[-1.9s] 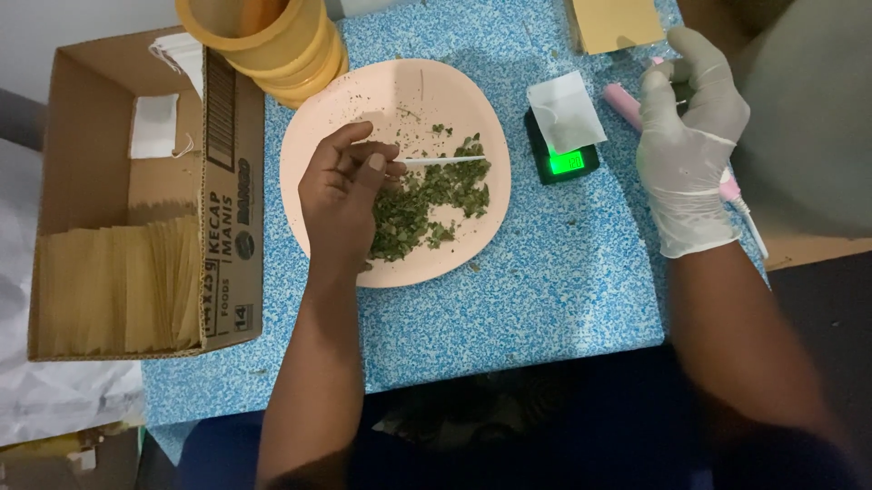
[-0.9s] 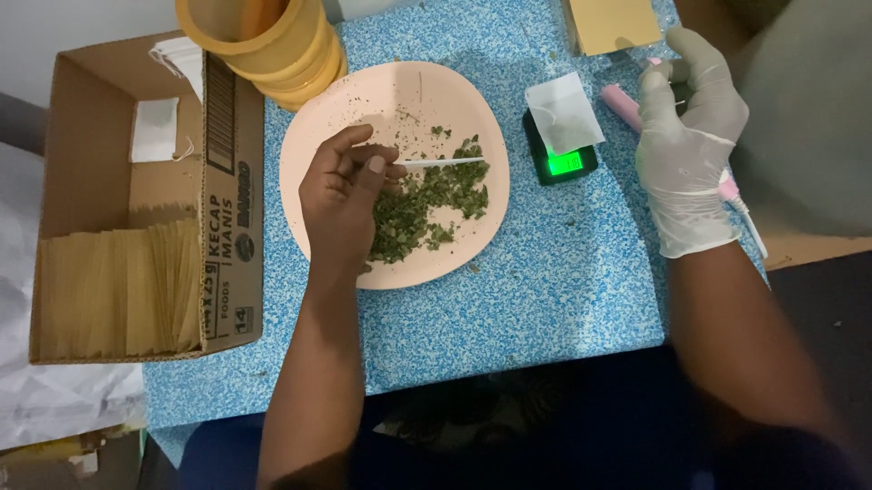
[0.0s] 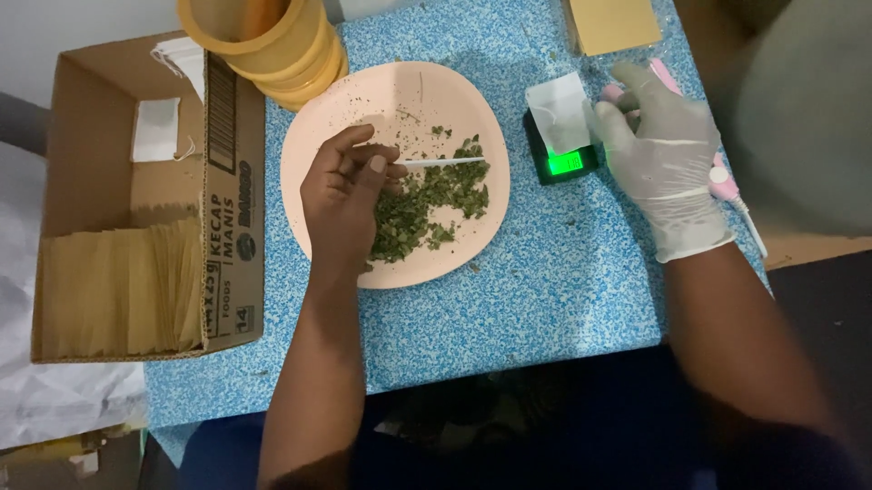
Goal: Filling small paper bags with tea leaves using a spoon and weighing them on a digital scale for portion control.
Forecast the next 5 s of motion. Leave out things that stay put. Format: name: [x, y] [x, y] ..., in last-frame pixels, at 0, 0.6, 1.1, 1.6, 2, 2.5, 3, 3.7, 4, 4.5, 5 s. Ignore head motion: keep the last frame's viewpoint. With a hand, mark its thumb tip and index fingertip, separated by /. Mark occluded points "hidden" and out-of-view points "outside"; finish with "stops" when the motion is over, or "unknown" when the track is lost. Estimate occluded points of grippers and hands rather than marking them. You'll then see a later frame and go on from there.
white paper tea bag: [561, 114] [563, 110] [568, 99] [509, 98] [489, 101] [487, 98] [489, 99] [490, 101] [491, 101] [491, 103] [499, 106]
left hand: [378, 159]/[372, 130] [383, 161]/[376, 134] [478, 156]/[465, 106] [506, 137]/[485, 97] [483, 138]/[473, 107] [484, 139]/[463, 97] [485, 140]/[467, 96] [487, 142]/[469, 99] [489, 142]/[470, 99] [489, 143]/[470, 100] [495, 144]/[477, 100]
right hand: [609, 106]/[609, 81] [602, 108]/[606, 64] [603, 104]/[625, 53] [603, 102]/[607, 54] [584, 122]/[573, 86] [581, 123]/[569, 92] [582, 121]/[569, 94] [629, 109]/[615, 62] [639, 111]/[612, 69] [620, 126]/[598, 91] [617, 127]/[596, 98]

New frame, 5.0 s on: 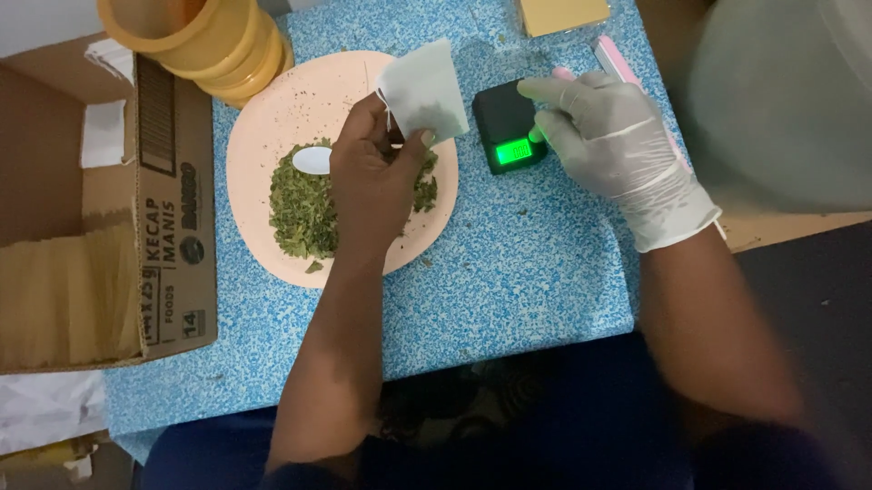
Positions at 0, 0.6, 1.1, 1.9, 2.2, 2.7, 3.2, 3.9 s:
white paper tea bag: [424, 94] [473, 112] [507, 91] [511, 101] stops
left hand: [424, 134]/[403, 89] [473, 153]/[445, 104] [446, 138]/[434, 103] [432, 132]/[423, 100] stops
right hand: [550, 111]/[528, 81] [502, 130]/[511, 46] [527, 103]/[550, 26] [557, 73]/[562, 38] [565, 64]/[572, 30] [579, 58]/[576, 26] stops

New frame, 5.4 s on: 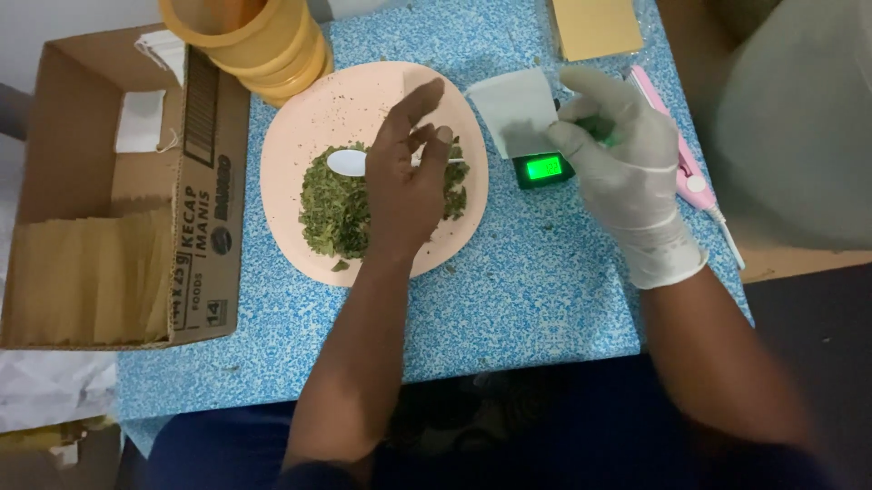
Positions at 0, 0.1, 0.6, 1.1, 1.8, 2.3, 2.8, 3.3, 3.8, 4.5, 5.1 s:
white paper tea bag: [516, 113] [512, 115] [507, 116] [499, 118] [484, 125] [462, 136] [326, 147] [294, 165] [307, 154] [275, 140] [264, 154]
left hand: [441, 129]/[438, 87] [448, 131]/[441, 90] [459, 136]/[461, 127] [460, 133]/[458, 133] [477, 138]/[469, 118] [464, 132]/[449, 110] [275, 148]/[308, 158] [274, 162]/[270, 151] [265, 156]/[266, 155] [263, 143]/[225, 109] [248, 149]/[243, 129]
right hand: [556, 125]/[568, 75] [552, 129]/[567, 76] [548, 128]/[558, 80] [537, 134]/[549, 89] [509, 143]/[531, 98] [477, 156]/[496, 95] [357, 162]/[372, 90] [316, 176]/[322, 117] [323, 171]/[334, 117] [373, 145]/[369, 119] [382, 162]/[393, 160]

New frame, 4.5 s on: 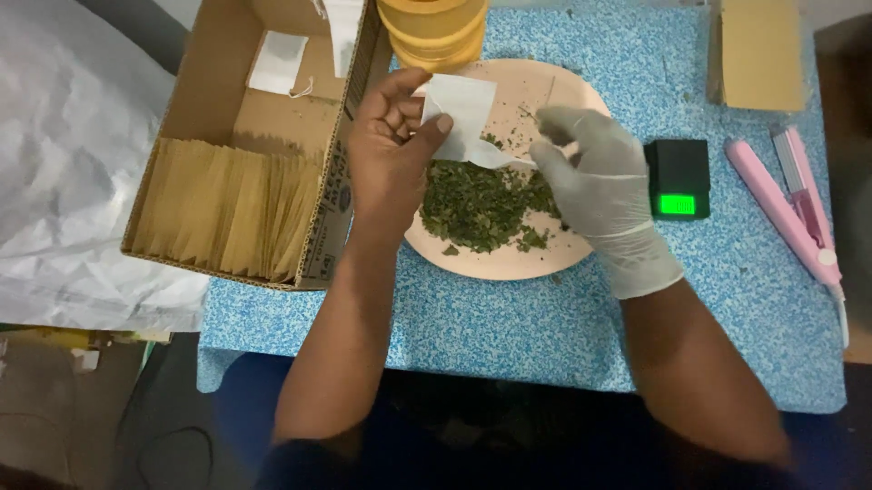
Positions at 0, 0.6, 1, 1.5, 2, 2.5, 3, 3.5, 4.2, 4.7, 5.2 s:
white paper tea bag: [456, 117] [435, 127] [434, 128] [437, 132] [454, 138] [473, 164] [472, 160] [462, 141] stops
white plastic spoon: [519, 162] [513, 160] [568, 144] [537, 159] [562, 142] [562, 104] [506, 115] [563, 133] [550, 151] [552, 155] [556, 146]
left hand: [444, 117]/[423, 76] [424, 119]/[423, 97] [423, 120]/[423, 102] [427, 123]/[424, 111] [440, 131]/[433, 129] [462, 148]/[455, 164] [458, 145]/[461, 156] [442, 129]/[446, 142] [444, 130]/[443, 149] [443, 131]/[452, 133] [442, 130]/[450, 135]
right hand: [539, 143]/[540, 116] [518, 157]/[528, 158] [607, 142]/[577, 138] [576, 151]/[540, 150] [579, 129]/[566, 136] [564, 91]/[563, 91] [593, 85]/[563, 129] [610, 116]/[567, 117] [579, 139]/[553, 146] [568, 141]/[553, 148] [576, 131]/[559, 137]

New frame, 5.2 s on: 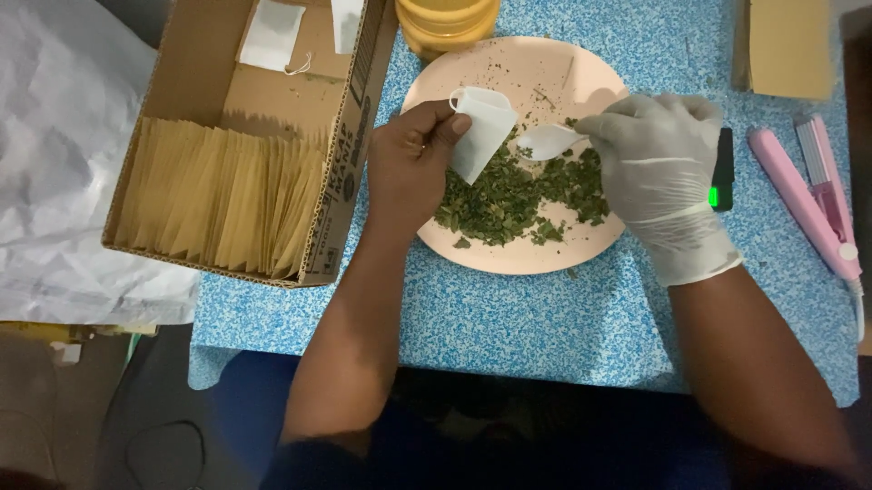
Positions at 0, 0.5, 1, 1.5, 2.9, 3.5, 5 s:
white paper tea bag: [481, 132] [481, 133] [485, 142] [494, 153] [485, 132] stops
white plastic spoon: [575, 136] [559, 146] [594, 117] [579, 86] [565, 174] stops
left hand: [461, 117]/[468, 122] [461, 103]/[467, 130] [467, 124]/[471, 134] [479, 131]/[466, 162] [475, 117]/[470, 95] [478, 118]/[454, 131] [474, 122]/[448, 110]
right hand: [599, 120]/[580, 126] [577, 144]/[577, 142] [614, 100]/[594, 103] [621, 58]/[586, 60] [761, 133]/[748, 103] [748, 152]/[739, 118] outside

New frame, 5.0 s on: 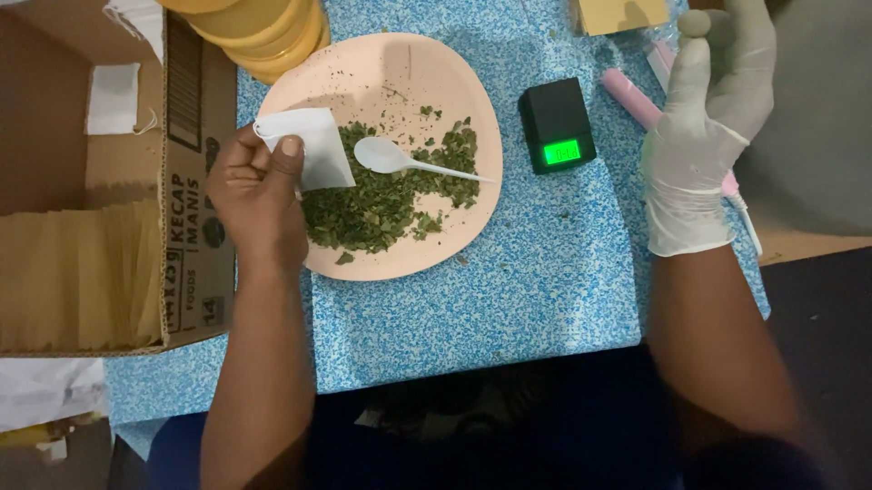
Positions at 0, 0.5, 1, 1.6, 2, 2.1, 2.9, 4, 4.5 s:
white paper tea bag: [312, 147] [313, 149] [316, 150] [469, 106] [539, 66] [550, 60] [581, 74] [572, 101] [583, 101]
left hand: [293, 142]/[271, 135] [293, 140]/[276, 133] [295, 144]/[273, 134] [450, 96]/[446, 83] [512, 58]/[501, 40] [532, 63]/[513, 38] [552, 102]/[542, 97] [547, 112]/[533, 108] [450, 63]/[451, 86]
right hand: [699, 46]/outside [700, 48]/outside [703, 48]/outside [534, 142]/[549, 74] [570, 112]/[590, 48] [578, 108]/[601, 42] [601, 103]/[620, 51] [605, 111]/[612, 73] [701, 55]/[701, 13]

